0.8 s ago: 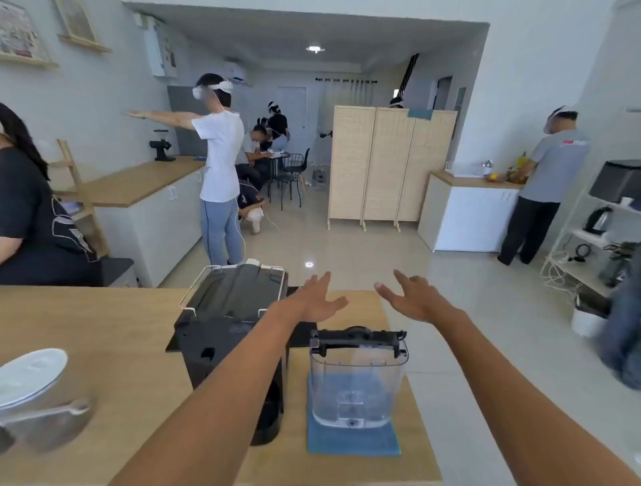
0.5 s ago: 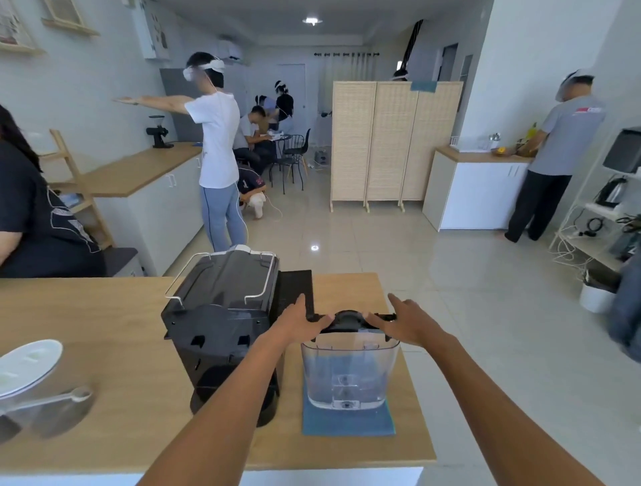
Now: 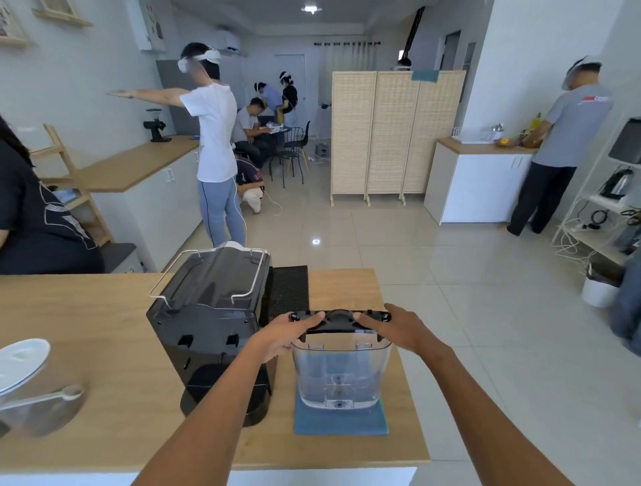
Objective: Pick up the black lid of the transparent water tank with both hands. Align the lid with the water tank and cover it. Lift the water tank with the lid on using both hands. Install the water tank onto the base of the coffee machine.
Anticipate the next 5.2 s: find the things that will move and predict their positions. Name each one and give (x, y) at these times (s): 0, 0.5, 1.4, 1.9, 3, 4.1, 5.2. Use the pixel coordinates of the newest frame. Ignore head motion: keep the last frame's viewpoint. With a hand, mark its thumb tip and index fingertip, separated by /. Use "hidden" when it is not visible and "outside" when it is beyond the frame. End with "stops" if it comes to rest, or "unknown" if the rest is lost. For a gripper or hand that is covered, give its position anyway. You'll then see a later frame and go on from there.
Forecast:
black water tank lid: (340, 322) (338, 311) (340, 320) (339, 326) (278, 338) (170, 328) (181, 328)
transparent water tank: (340, 372) (340, 372) (340, 372) (339, 373) (285, 391) (190, 379) (196, 380)
left hand: (326, 312)/(312, 318) (323, 313)/(308, 287) (324, 307)/(317, 288) (332, 342)/(314, 302) (257, 373)/(237, 319) (161, 353)/(141, 308) (168, 357)/(153, 310)
right hand: (356, 315)/(377, 314) (351, 313)/(367, 282) (366, 312)/(373, 286) (362, 343)/(372, 305) (301, 373)/(324, 312) (197, 356)/(229, 303) (201, 358)/(241, 311)

